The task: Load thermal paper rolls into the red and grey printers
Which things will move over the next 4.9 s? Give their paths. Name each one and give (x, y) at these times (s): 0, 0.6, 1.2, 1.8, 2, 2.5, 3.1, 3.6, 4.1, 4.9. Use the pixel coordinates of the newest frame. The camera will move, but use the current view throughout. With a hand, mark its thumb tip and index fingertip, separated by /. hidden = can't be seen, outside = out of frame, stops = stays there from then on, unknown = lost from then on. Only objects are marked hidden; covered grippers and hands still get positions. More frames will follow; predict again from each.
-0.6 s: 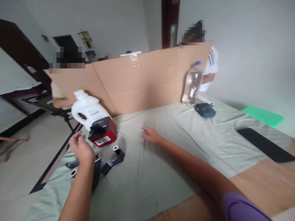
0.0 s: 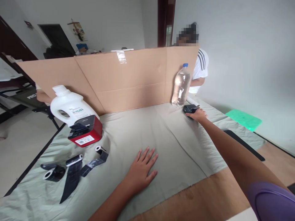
small dark grey printer: (169, 119) (147, 126) (142, 134) (143, 135) (143, 134) (143, 135) (144, 135) (144, 135) (143, 132) (142, 132)
left hand: (156, 172)/(158, 155) (153, 172)/(156, 160) (145, 167)/(146, 170) (141, 156)/(143, 155) (133, 138)/(135, 132) (135, 141)/(137, 134) (135, 142)/(137, 133) (141, 138)/(137, 132) stops

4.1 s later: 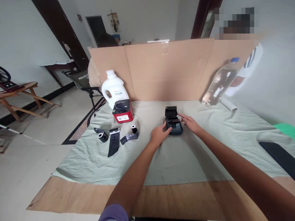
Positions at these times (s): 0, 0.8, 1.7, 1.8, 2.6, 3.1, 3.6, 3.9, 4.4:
black paper roll with white core and medium tail: (134, 129) (134, 129) (134, 129) (135, 129) (138, 128) (173, 110) (173, 119) (171, 120) hidden
thin black paper roll: hidden (174, 119) (127, 120) (114, 140) (114, 154) stops
right hand: (182, 119)/(176, 116) (175, 121)/(173, 120) (126, 125)/(126, 120) (115, 140)/(111, 140) (135, 128)/(136, 125) (175, 110)/(175, 108) (177, 117)/(172, 116) (175, 118)/(171, 117) (175, 112)/(175, 108)

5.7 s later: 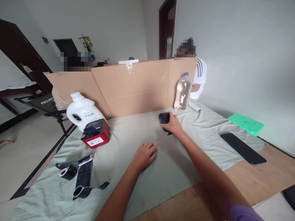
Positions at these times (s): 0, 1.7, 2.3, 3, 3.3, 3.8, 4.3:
red printer with black lid: (96, 134) (95, 133) (140, 131) (150, 138) stops
small dark grey printer: (165, 121) (194, 117) stops
left hand: (156, 153)/(159, 144) (88, 135)/(90, 134) (131, 138)/(127, 128) (142, 145)/(136, 136) (142, 146)/(136, 136) (140, 146)/(141, 144) (140, 146)/(141, 143)
right hand: (162, 125)/(169, 114) (93, 145)/(101, 124) (138, 145)/(146, 123) (151, 151)/(158, 131) stops

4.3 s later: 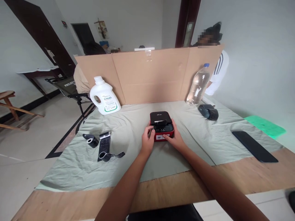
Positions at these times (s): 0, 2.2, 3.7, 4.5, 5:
red printer with black lid: (161, 126) (156, 121) (161, 120) (159, 122) (159, 123)
black paper roll with white core and long tail: (105, 135) (105, 135) (132, 120) (126, 126) (116, 142)
left hand: (153, 129)/(154, 127) (154, 129)/(149, 121) (154, 130)/(153, 126) unknown
right hand: (163, 134)/(171, 118) (112, 121)/(102, 118) (133, 123)/(132, 117) (121, 129)/(127, 129) (114, 145)/(117, 142)

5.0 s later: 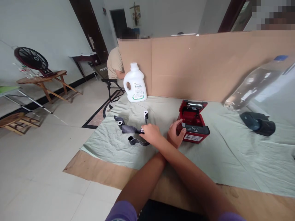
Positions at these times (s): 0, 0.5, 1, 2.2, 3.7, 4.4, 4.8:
red printer with black lid: (193, 123) (195, 123) (199, 122) (209, 123) (202, 126) stops
thin black paper roll: (132, 141) (132, 140) (165, 114) hidden hidden hidden hidden
left hand: (184, 129)/(183, 120) (184, 129)/(183, 120) (184, 128)/(181, 122) (194, 125)/(195, 127) (185, 122)/(180, 112) (186, 123)/(183, 113) (186, 122)/(183, 114)
right hand: (141, 133)/(143, 132) (131, 140)/(134, 138) (169, 116)/(169, 112) (206, 105)/(207, 103) (206, 124)/(202, 118) stops

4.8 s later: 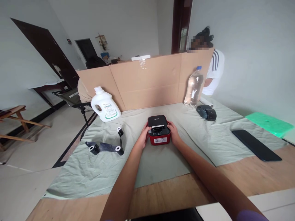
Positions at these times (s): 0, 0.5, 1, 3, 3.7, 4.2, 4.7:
red printer with black lid: (159, 130) (158, 129) (159, 130) (109, 120) (111, 122) stops
small dark grey printer: (206, 112) (206, 112) (206, 112) (206, 112) (206, 112) (205, 113) (166, 126)
left hand: (152, 128)/(150, 121) (151, 129)/(150, 121) (151, 129)/(151, 122) (102, 121)/(104, 120) (125, 129)/(127, 124) (176, 169)/(180, 155) (178, 174)/(182, 159)
right hand: (167, 125)/(165, 122) (167, 125)/(165, 123) (167, 125)/(166, 123) (113, 126)/(114, 119) (169, 126)/(169, 123) (201, 112)/(209, 106) (165, 126)/(169, 117)

